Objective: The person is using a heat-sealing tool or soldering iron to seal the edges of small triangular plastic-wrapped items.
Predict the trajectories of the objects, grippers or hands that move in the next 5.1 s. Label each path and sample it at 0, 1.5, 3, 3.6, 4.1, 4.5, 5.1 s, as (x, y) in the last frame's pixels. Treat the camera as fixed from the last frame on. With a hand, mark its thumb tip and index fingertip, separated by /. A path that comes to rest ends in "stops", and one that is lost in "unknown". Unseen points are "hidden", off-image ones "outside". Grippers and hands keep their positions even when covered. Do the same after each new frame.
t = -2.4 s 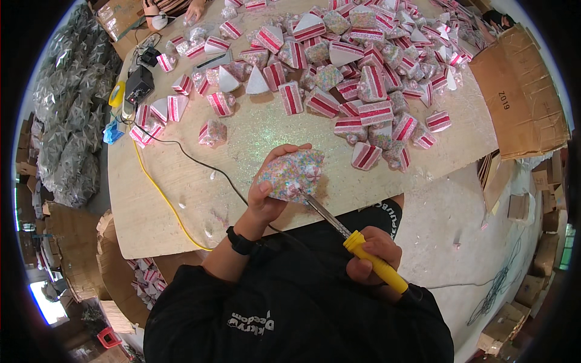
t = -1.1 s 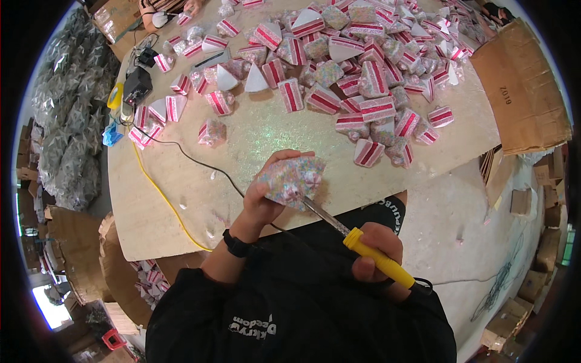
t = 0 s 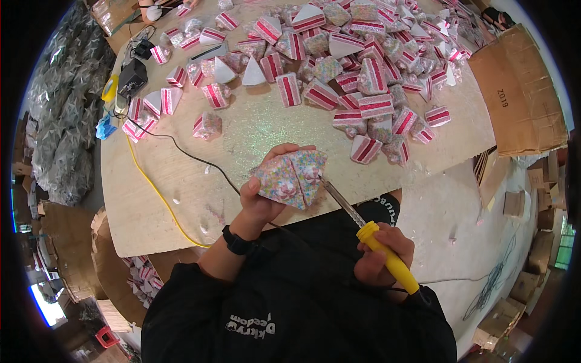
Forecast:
yellow-handled soldering iron: (369, 232) (364, 234) (362, 235) (374, 225) (362, 206) (349, 196) (366, 204)
pair of glittery cake-slice ornaments: (291, 177) (286, 182) (284, 175) (265, 187) hidden hidden hidden
pair of glittery cake-slice ornaments: (207, 125) (207, 125) (207, 125) (207, 125) (207, 125) (207, 125) (221, 102)
left hand: (252, 180)/(299, 145) (257, 195)/(293, 148) (236, 170)/(289, 141) (278, 217)/(269, 168) (123, 267)/(114, 266) (165, 172)/(148, 154) (227, 98)/(214, 91)
right hand: (369, 252)/(379, 235) (371, 254)/(376, 233) (364, 266)/(373, 235) (378, 251)/(384, 225) (371, 228)/(375, 205) (344, 219)/(348, 202) (359, 223)/(366, 210)

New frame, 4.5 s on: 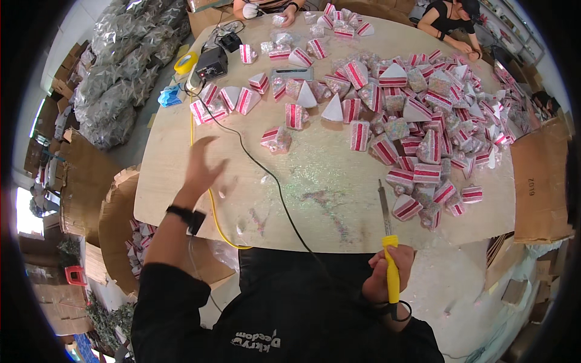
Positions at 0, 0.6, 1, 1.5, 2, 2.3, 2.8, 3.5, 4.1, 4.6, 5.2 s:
yellow-handled soldering iron: (390, 242) (400, 253) (406, 255) (397, 248) (394, 231) (413, 241) (426, 241) (405, 230) (395, 231) (397, 236) (417, 260)
pair of glittery cake-slice ornaments: (276, 139) (295, 123) (278, 147) (284, 146) (354, 220) (376, 229) (382, 235) (372, 234) (368, 238) (366, 245) (360, 225)
left hand: (219, 164)/(210, 141) (302, 122)/(291, 110) (272, 134)/(272, 130) (275, 135)/(277, 134) (343, 198)/(364, 203) (363, 210)/(378, 209) (374, 253)/(383, 223) (371, 248)/(378, 237) (371, 253)/(376, 245) (350, 213)/(376, 232) (340, 194)/(377, 207)
right hand: (380, 260)/(388, 248) (389, 268)/(398, 258) (399, 269)/(407, 260) (393, 263)/(399, 251) (359, 254)/(383, 243) (368, 257)/(397, 252) (401, 252)/(416, 248) (355, 264)/(396, 243) (356, 265)/(384, 243) (351, 266)/(383, 249) (374, 291)/(401, 275)

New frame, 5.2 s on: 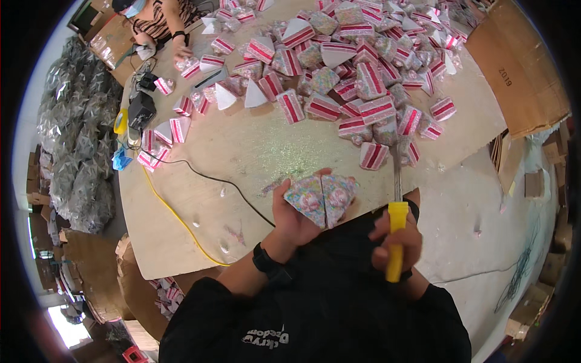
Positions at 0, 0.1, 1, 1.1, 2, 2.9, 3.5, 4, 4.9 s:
yellow-handled soldering iron: (398, 211) (393, 225) (352, 252) (353, 252) (352, 251) (349, 244) (348, 246) (347, 242) (347, 240)
pair of glittery cake-slice ornaments: (320, 198) (309, 189) (301, 183) (301, 183) (294, 183) (298, 183) (302, 186) stops
left hand: (285, 176)/(333, 170) (269, 172)/(314, 157) (261, 179)/(299, 153) (262, 180)/(300, 154) (259, 185)/(292, 154) (265, 177)/(297, 157) (267, 174)/(304, 162) stops
right hand: (362, 262)/(386, 235) (386, 275)/(395, 241) (350, 270)/(360, 255) (351, 270)/(361, 256) (350, 269)/(359, 254) (348, 264)/(355, 249) (347, 265)/(355, 248) (348, 260)/(355, 245) (347, 257)/(354, 242)

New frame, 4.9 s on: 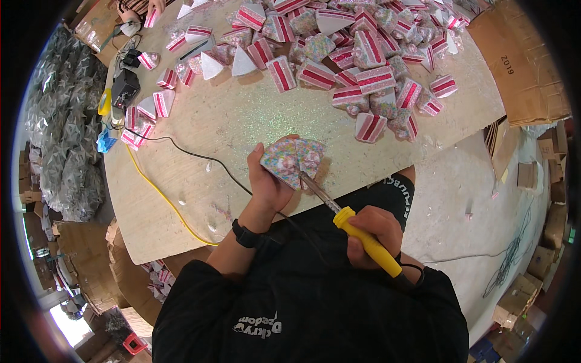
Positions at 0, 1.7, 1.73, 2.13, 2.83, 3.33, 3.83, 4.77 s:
pair of glittery cake-slice ornaments: (293, 160) (276, 162) (275, 162) (271, 161) (263, 160) (268, 161) stops
left hand: (256, 142)/(296, 135) (240, 168)/(277, 131) (239, 169)/(277, 131) unknown
right hand: (344, 237)/(353, 221) (356, 231)/(364, 212) (356, 232)/(363, 212) (354, 234)/(362, 214) (353, 236)/(363, 217) (346, 241)/(355, 222) (345, 232)/(353, 217) (343, 229)/(351, 213)

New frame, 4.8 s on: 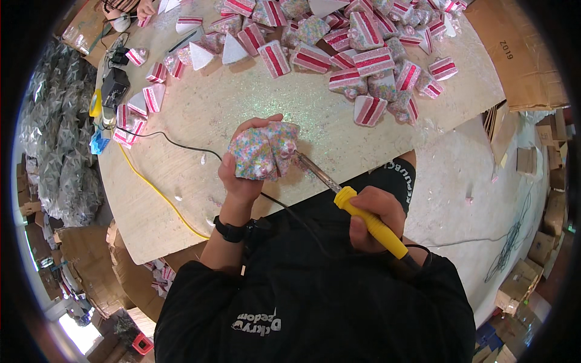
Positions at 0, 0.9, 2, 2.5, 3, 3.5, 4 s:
yellow-handled soldering iron: (346, 198) (349, 163) (359, 161) (379, 153) (370, 151) (363, 158) (348, 118)
pair of glittery cake-slice ornaments: (264, 150) (233, 152) hidden hidden hidden hidden hidden
pair of glittery cake-slice ornaments: (153, 97) (153, 97) (153, 97) (156, 92) (157, 87) (163, 96) (285, 169)
left hand: (221, 151)/(268, 118) (185, 155)/(227, 122) (214, 94)/(181, 84) (167, 83)/(146, 68) (165, 82)/(153, 72) (160, 93)/(152, 89) (267, 154)/(282, 141)
right hand: (347, 219)/(355, 201) (346, 188)/(348, 172) (359, 182)/(356, 171) (370, 180)/(370, 166) (350, 181)/(362, 161) (345, 190)/(352, 172) (321, 173)/(340, 138)

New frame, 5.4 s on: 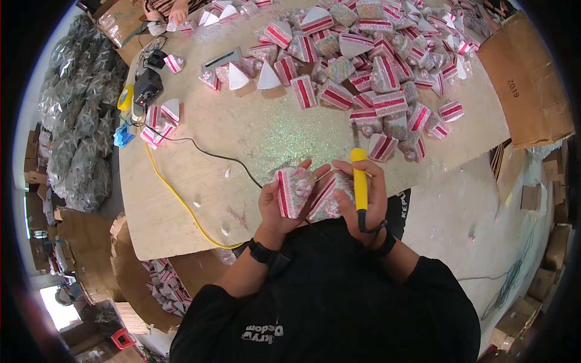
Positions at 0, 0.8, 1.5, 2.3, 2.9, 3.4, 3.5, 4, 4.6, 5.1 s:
yellow-handled soldering iron: (359, 157) (349, 167) (332, 168) (325, 175) (373, 212) (360, 236) (356, 235) stops
pair of glittery cake-slice ornaments: (311, 193) (318, 192) (313, 201) (310, 207) (296, 177) (277, 176) (278, 176) (279, 181) (276, 183) (268, 185)
left hand: (277, 180)/(310, 159) (288, 198)/(322, 168) (289, 207)/(322, 174) (275, 189)/(321, 178) (258, 176)/(304, 145) (245, 187)/(279, 143) (247, 189)/(279, 143) (255, 194)/(281, 146) (258, 199)/(278, 147) (262, 210)/(270, 148)
right hand: (337, 194)/(356, 165) (321, 217)/(345, 184) (315, 230)/(329, 189) (313, 236)/(319, 193) (396, 267)/(380, 207) (357, 267)/(366, 239) (353, 267)/(362, 239) (352, 265)/(361, 239) (352, 264)/(362, 242) (354, 261)/(363, 240)

